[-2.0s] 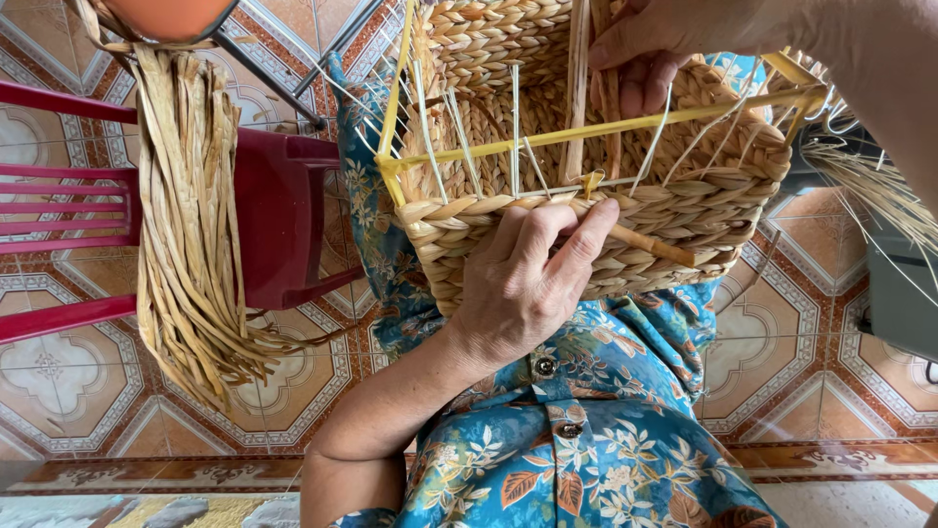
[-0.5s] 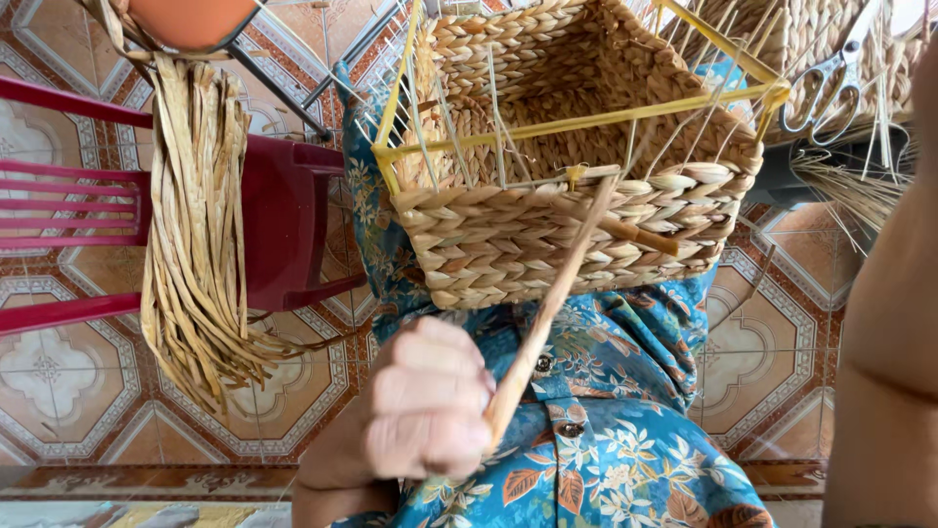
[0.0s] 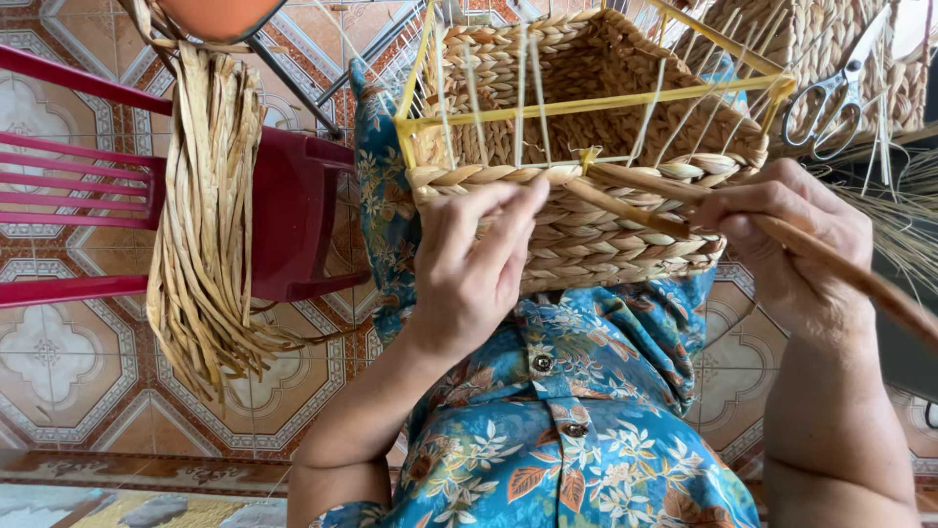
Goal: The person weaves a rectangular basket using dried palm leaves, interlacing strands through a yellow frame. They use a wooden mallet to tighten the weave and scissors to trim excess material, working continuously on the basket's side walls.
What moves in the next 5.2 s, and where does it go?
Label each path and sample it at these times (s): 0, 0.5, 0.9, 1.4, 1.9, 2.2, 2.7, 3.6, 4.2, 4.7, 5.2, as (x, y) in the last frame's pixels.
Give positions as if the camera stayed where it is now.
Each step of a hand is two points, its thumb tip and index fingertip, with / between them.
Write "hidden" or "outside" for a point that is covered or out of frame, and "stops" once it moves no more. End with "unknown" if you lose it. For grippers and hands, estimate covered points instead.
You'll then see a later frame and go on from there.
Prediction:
woven basket with yellow frame: (579, 150) (579, 150) (570, 147) (569, 146) (579, 146) (576, 147) (574, 162) (570, 172) (594, 159) (576, 161) (592, 168)
dried leaf strand with orange tip: (777, 232) (773, 190) (863, 239) (658, 285) (677, 217) (668, 263) (668, 263) (668, 263) (668, 263) (668, 263) (691, 263)
long pale dried leaf strand: hidden hidden hidden hidden hidden hidden hidden hidden (169, 146) (550, 299) (883, 373)
left hand: (529, 210)/(544, 178) (536, 215)/(555, 171) (586, 171)/(595, 159) (606, 160)/(604, 160) (634, 156)/(646, 139) (390, 218)/(398, 202) (226, 239)/(219, 234) (217, 207)/(196, 201) (157, 178)/(169, 173) (530, 323)/(533, 298) (596, 223)/(604, 185)
right hand: (716, 218)/(705, 216) (766, 201)/(749, 186) (679, 151)/(662, 115) (629, 201)/(636, 197) (670, 162)/(701, 160) (805, 155)/(783, 149) (769, 230)/(743, 216) (734, 250)/(727, 211) (768, 246)/(777, 208) (734, 334)/(733, 260) outside

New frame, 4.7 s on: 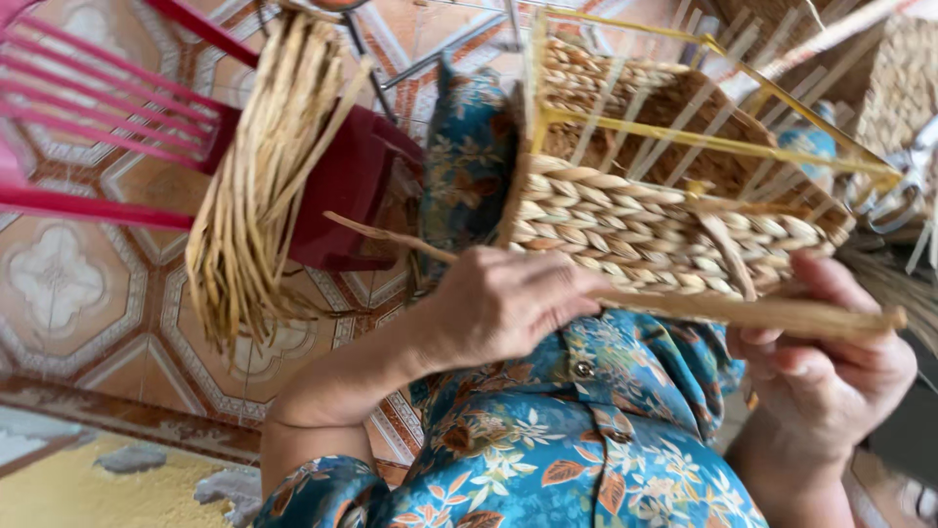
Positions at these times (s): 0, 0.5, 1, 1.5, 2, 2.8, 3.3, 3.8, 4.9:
woven basket with yellow frame: (674, 169) (688, 178) (703, 183) (694, 184) (693, 177) (693, 183) (685, 184) (684, 184) (697, 186)
dried leaf strand with orange tip: (733, 264) (762, 291) (772, 306) (754, 326) (710, 272) (866, 233) (902, 275) (806, 241) (893, 276)
long pale dried leaf strand: (616, 298) (937, 431) (780, 238) (740, 229) (845, 267) (759, 239) (762, 262) (779, 311) (765, 262)
left hand: (591, 316)/(599, 293) (679, 232)/(700, 196) (713, 229)/(733, 218) (691, 248)/(707, 240) (724, 213)/(725, 203) (738, 223)/(750, 207) (732, 218)/(744, 204) (758, 236)/(773, 221) (767, 226)/(796, 198)
right hand: (802, 361)/(809, 292) outside (785, 263)/(808, 248) (731, 234)/(759, 212) (728, 297)/(753, 283) (744, 260)/(767, 254) (773, 222)/(781, 213) (826, 257)/(874, 233) (756, 275)/(768, 246)

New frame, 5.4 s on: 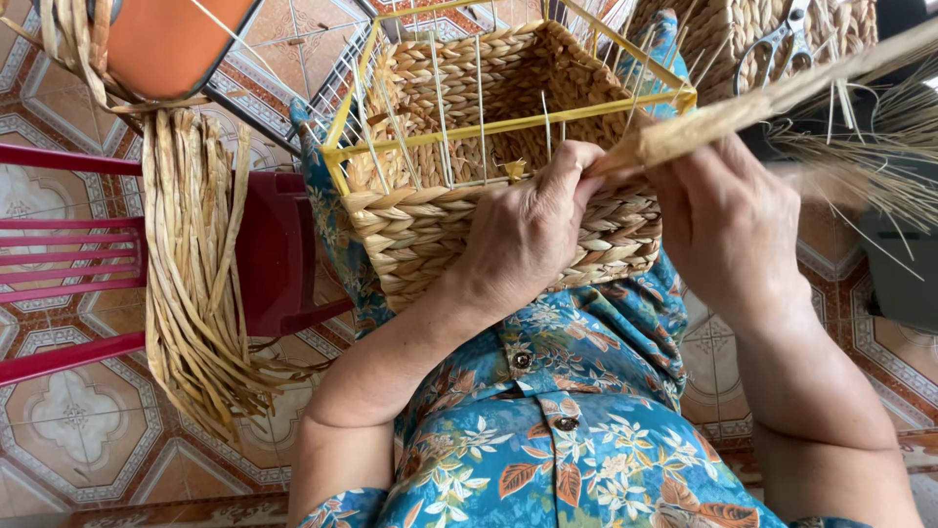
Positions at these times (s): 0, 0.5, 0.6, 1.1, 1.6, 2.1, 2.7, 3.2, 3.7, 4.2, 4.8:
dried leaf strand with orange tip: (799, 179) (632, 195) (646, 201) (673, 240) (713, 245) (788, 150) (764, 163) (671, 170) (708, 188) (685, 202) (694, 212)
long pale dried leaf strand: (762, 106) (764, 147) (807, 150) (664, 179) (681, 172) (681, 189) (684, 298) (709, 278) (693, 214) (714, 72) (647, 284)
left hand: (592, 180)/(590, 165) (592, 149)/(600, 142) (592, 152)/(591, 146) (634, 156)/(631, 153) (608, 172)/(601, 128) (637, 173)/(624, 159) (619, 155)/(619, 150) (656, 165)/(662, 146) (651, 153)/(654, 120) (653, 223)/(643, 204) (653, 185)/(648, 133)
right hand: (658, 169)/(648, 141) (678, 184)/(676, 179) (661, 191)/(693, 149) (671, 217)/(677, 155) (710, 169)/(723, 142) (700, 175)/(685, 137) (668, 178)/(692, 144) (696, 169)/(710, 152) (720, 254)/(732, 218) (679, 138)/(686, 103) (666, 118)/(676, 95)

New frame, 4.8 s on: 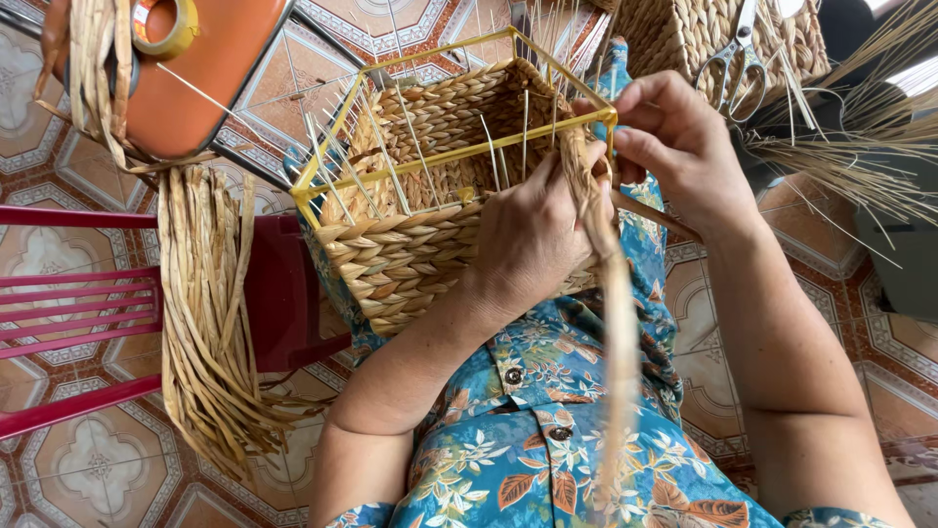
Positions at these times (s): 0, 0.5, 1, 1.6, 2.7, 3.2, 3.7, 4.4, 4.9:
dried leaf strand with orange tip: (652, 216) (644, 208) (686, 229) (717, 204) (543, 247) (558, 252) (659, 275) stops
long pale dried leaf strand: (616, 286) (436, 226) (507, 159) (773, 111) (727, 227) (714, 229) (686, 181) (551, 177) (570, 185)
left hand: (610, 194)/(599, 147) (600, 173)/(587, 157) (606, 164)/(598, 153) (631, 209)/(647, 162) (560, 240)/(578, 202) (572, 251)/(591, 214) (507, 80)/(525, 62) (464, 141)/(441, 138) (525, 170)/(520, 183)
right hand: (620, 131)/(625, 110) (624, 91)/(646, 80) (701, 162)/(694, 150) (824, 162)/(800, 175) (786, 288)/(799, 288) (719, 303)/(750, 314) (647, 191)/(664, 145) (663, 214)/(625, 180) (635, 226)/(631, 191)

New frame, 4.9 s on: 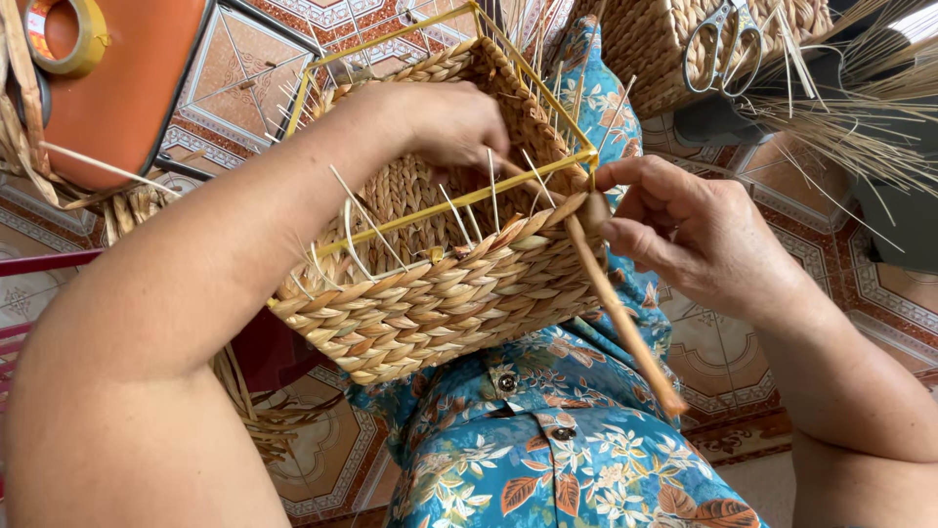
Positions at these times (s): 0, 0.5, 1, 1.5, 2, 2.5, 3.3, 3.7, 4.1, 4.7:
woven basket with yellow frame: (437, 208) (441, 209) (438, 208) (430, 196) (450, 126) (463, 140) (479, 147) stops
dried leaf strand with orange tip: (619, 315) (658, 307) (665, 158) (612, 118) (440, 138) (458, 192) (473, 207) (483, 204) (470, 213) (473, 231)
long pale dried leaf strand: (535, 183) (475, 181) (419, 178) hidden hidden hidden hidden hidden hidden hidden
left hand: (487, 167)/(484, 180) (476, 185)/(455, 186) (479, 152)/(479, 157) (548, 94)/(528, 151) (392, 169)/(414, 182) (453, 215)/(454, 206) (464, 217)/(473, 200) (468, 208)/(475, 191) stops
right hand: (606, 231)/(599, 191) (605, 293)/(585, 257) (622, 159)/(606, 164) (621, 91)/(592, 110) (477, 93)/(458, 100) (497, 171)/(492, 163) (490, 180)/(490, 173) (515, 166)/(517, 160) (495, 190)/(495, 180) (492, 194)/(492, 184)

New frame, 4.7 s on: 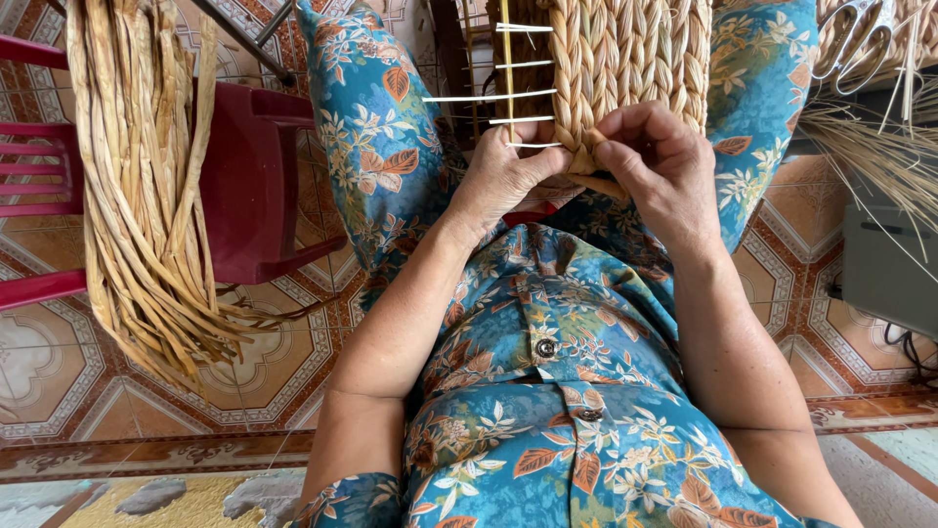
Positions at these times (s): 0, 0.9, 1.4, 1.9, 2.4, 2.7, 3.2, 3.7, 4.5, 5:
dried leaf strand with orange tip: (601, 176) (566, 154) (578, 153) (576, 158) (587, 174) (581, 166) (579, 165) (566, 171) (573, 168) (568, 161)
left hand: (566, 154)/(574, 139) (535, 154)/(570, 141) (518, 131)/(563, 137) (566, 164)/(577, 137) (560, 161)/(582, 143) (554, 132)/(566, 124) (551, 155)/(563, 136) (539, 139)/(560, 125) (551, 152)/(558, 135) (535, 104)/(558, 109)
right hand: (601, 143)/(605, 132) (579, 145)/(595, 142) (592, 146)/(601, 138) (586, 157)/(586, 152) (593, 160)/(587, 142) (591, 172)/(592, 152) (584, 173)/(585, 148) (583, 178)/(579, 154) (604, 161)/(594, 146) (584, 194)/(582, 140)

